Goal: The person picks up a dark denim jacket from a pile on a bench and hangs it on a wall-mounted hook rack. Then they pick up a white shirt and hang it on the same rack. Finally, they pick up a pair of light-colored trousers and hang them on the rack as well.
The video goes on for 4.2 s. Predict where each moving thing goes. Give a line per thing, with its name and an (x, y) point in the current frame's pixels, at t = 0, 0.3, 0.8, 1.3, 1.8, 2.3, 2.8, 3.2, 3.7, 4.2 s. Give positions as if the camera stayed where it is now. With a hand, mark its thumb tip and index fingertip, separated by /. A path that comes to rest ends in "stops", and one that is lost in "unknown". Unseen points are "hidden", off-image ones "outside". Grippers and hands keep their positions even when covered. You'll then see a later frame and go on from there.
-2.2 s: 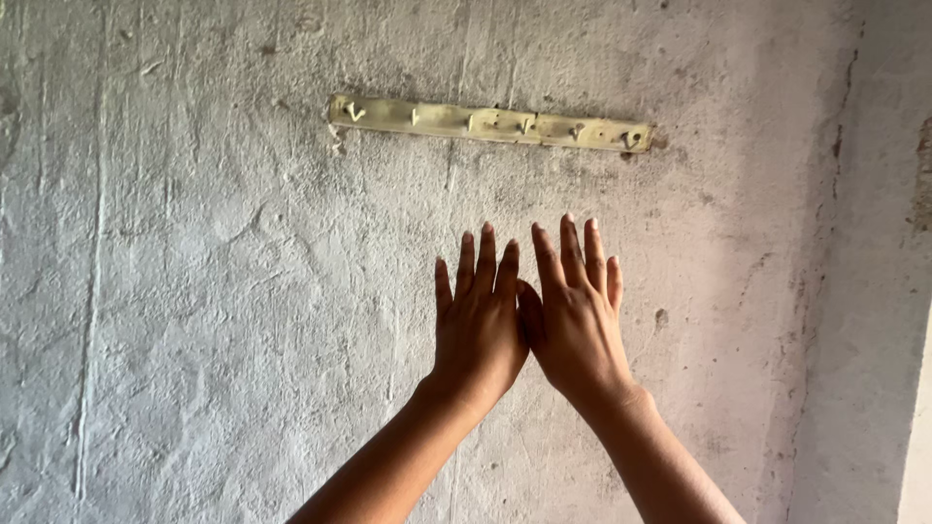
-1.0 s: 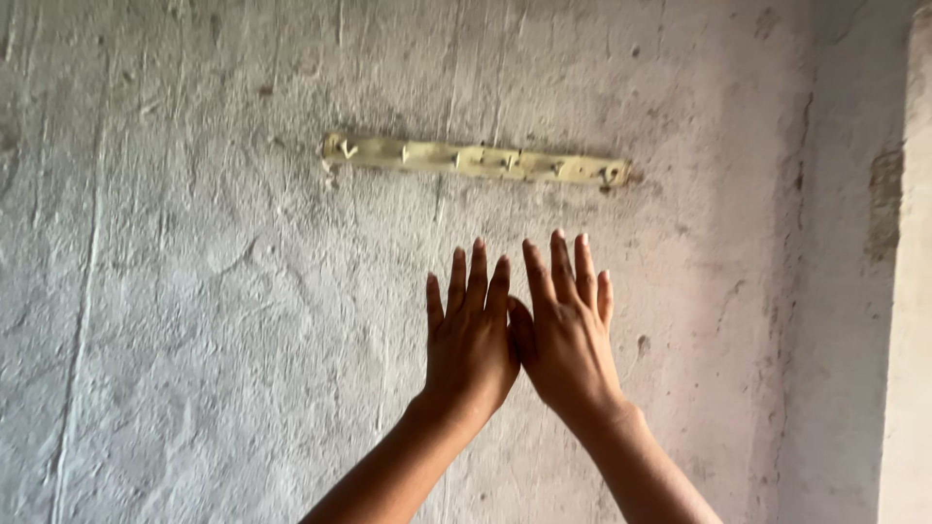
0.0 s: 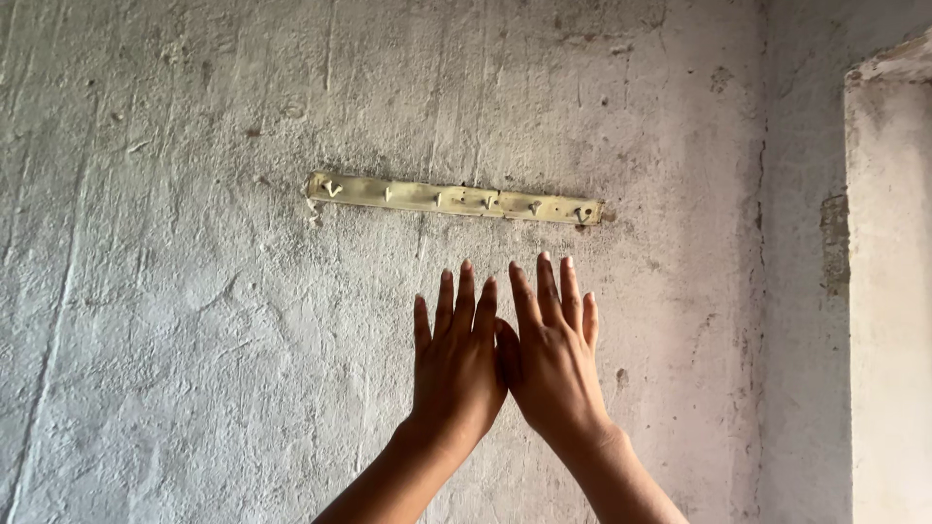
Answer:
left hand: (492, 340)/(487, 284) (497, 338)/(489, 282) (494, 343)/(488, 289) (497, 346)/(500, 287) (499, 335)/(492, 278) (471, 331)/(481, 269) (490, 335)/(492, 280) (508, 330)/(507, 270) (481, 318)/(482, 240) (402, 408)/(403, 295)
right hand: (508, 323)/(520, 264) (509, 326)/(522, 266) (508, 332)/(522, 274) (518, 332)/(536, 270) (508, 327)/(523, 265) (497, 311)/(517, 252) (508, 329)/(524, 270) (528, 322)/(546, 259) (504, 310)/(531, 228) (421, 394)/(459, 273)

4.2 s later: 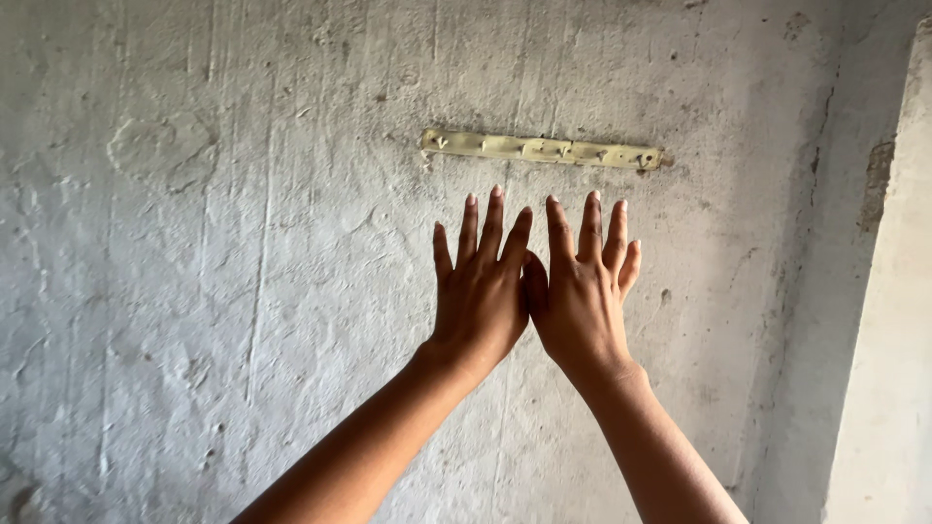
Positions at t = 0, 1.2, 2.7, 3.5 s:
left hand: (520, 269)/(522, 210) outside/(162, 445) outside outside
right hand: (532, 260)/(554, 198) (243, 508)/(295, 401) outside outside

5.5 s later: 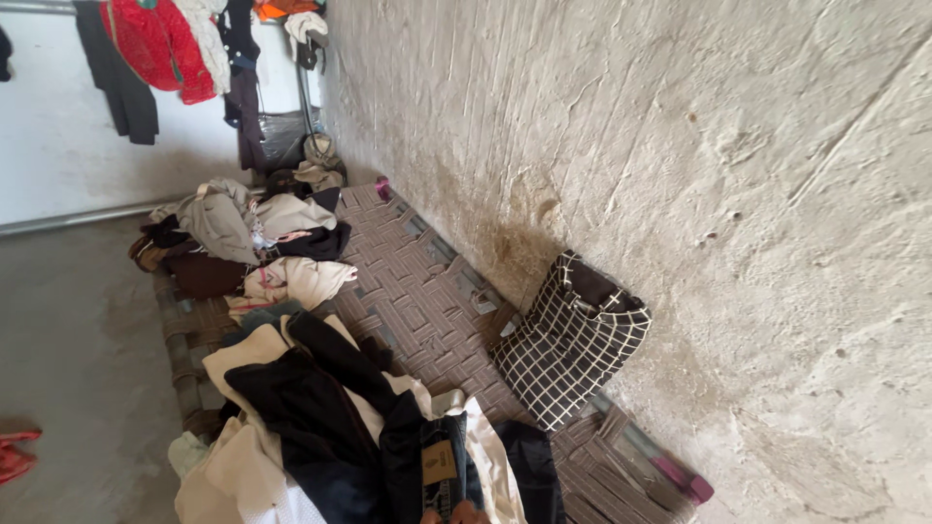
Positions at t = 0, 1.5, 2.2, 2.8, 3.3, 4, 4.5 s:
dark denim jeans: (422, 473) (513, 497) (538, 467) (679, 486) outside outside outside
right hand: outside/(451, 490) (570, 379)/(576, 368) (651, 303)/(664, 294) (913, 221)/outside outside unknown

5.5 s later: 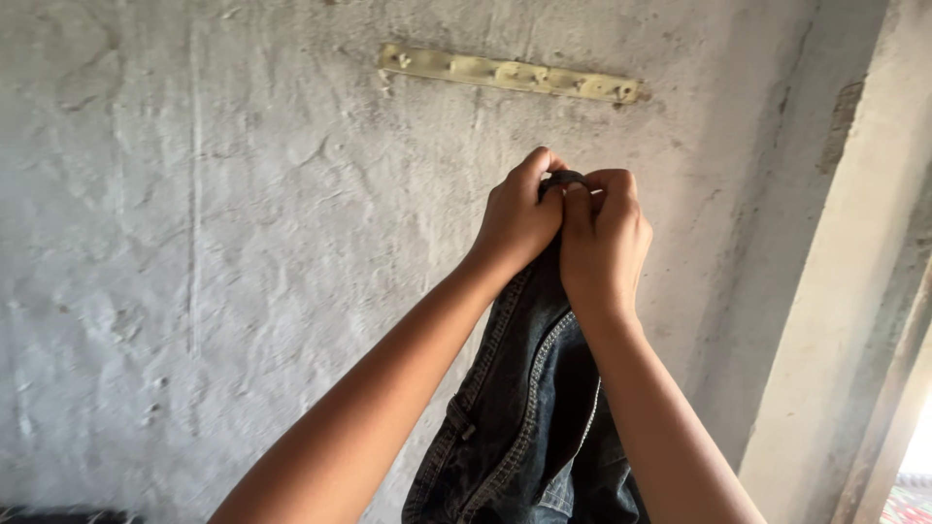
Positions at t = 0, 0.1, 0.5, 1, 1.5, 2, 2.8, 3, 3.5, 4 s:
dark denim jeans: (532, 422) (546, 408) (572, 369) (560, 327) (561, 308) (584, 279) (598, 239) (601, 244) (603, 243) (604, 257)
left hand: (557, 189)/(564, 174) (573, 181)/(577, 168) (604, 172)/(607, 161) (603, 159)/(601, 153) (595, 149)/(599, 142) (615, 118)/(617, 115) (631, 119)/(631, 118) (635, 117)/(632, 118) (631, 122)/(630, 123) (627, 136)/(624, 139)
right hand: (577, 185)/(588, 186) (591, 181)/(601, 183) (619, 171)/(629, 175) (604, 165)/(613, 167) (601, 152)/(608, 158) (622, 125)/(626, 129) (639, 122)/(644, 127) (642, 120)/(647, 125) (641, 118)/(648, 125) (639, 135)/(641, 139)

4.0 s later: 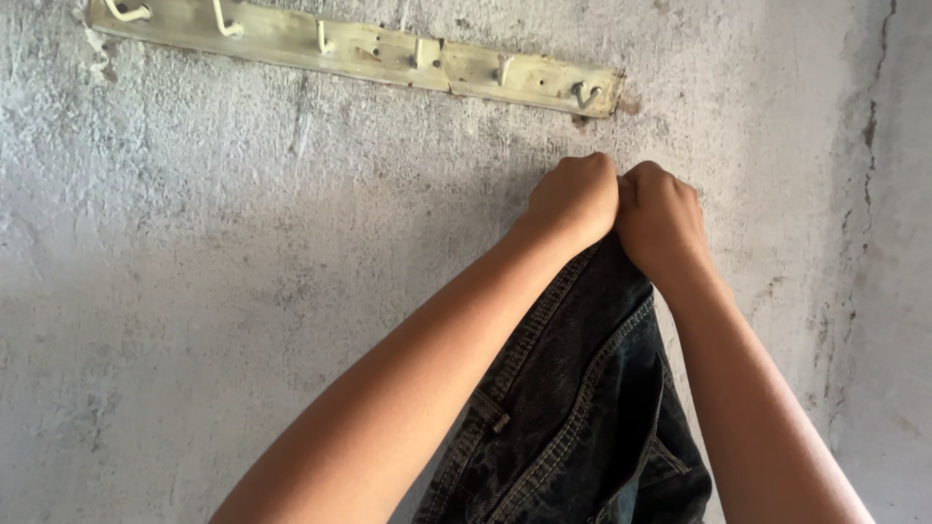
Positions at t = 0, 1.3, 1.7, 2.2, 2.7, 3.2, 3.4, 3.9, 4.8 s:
dark denim jeans: (575, 415) (501, 421) (480, 422) (407, 445) (470, 404) (535, 365) (545, 343) (556, 341) (555, 355)
left hand: (602, 185)/(598, 191) (527, 148)/(528, 126) (510, 134)/(529, 110) (462, 119)/(470, 136) (531, 95)/(536, 97) (585, 67)/(593, 71) (598, 53)/(602, 63) (603, 60)/(599, 68) (577, 87)/(584, 87)
right hand: (626, 181)/(629, 189) (544, 155)/(546, 133) (532, 147)/(529, 135) (486, 128)/(491, 136) (570, 114)/(567, 125) (624, 74)/(622, 82) (628, 56)/(630, 69) (620, 58)/(626, 68) (592, 100)/(597, 94)

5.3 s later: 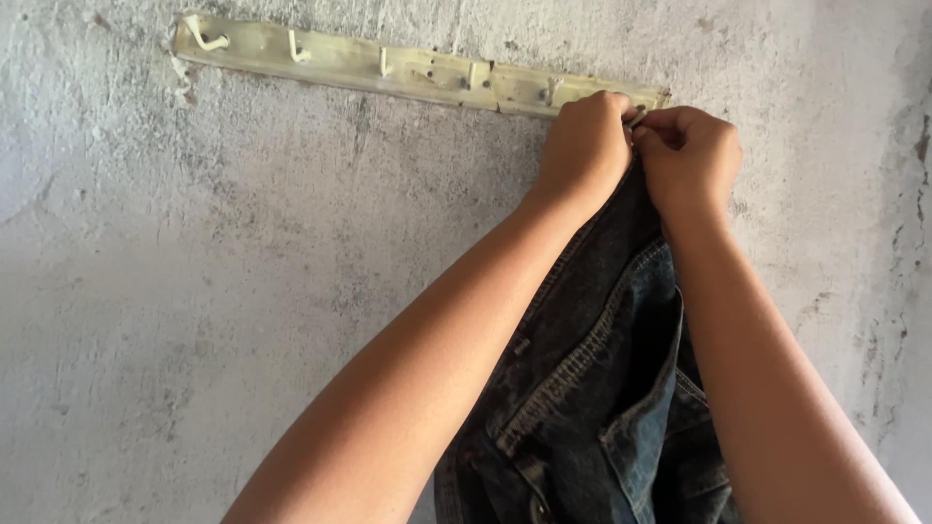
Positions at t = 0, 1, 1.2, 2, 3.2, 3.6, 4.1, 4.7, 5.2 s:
dark denim jeans: (597, 400) (584, 436) (586, 448) outside stops
left hand: (623, 119)/(634, 111) (604, 200)/(614, 148) (605, 207)/(613, 155) (579, 253)/(589, 199) (439, 269)/(459, 168) (415, 291)/(416, 180) (374, 372)/(376, 123) outside/(108, 104) unknown
right hand: (646, 133)/(649, 120) (617, 193)/(645, 145) (618, 202)/(646, 153) (597, 237)/(630, 187) (448, 244)/(501, 151) (423, 298)/(464, 171) (396, 409)/(417, 143) outside/(115, 128) unknown

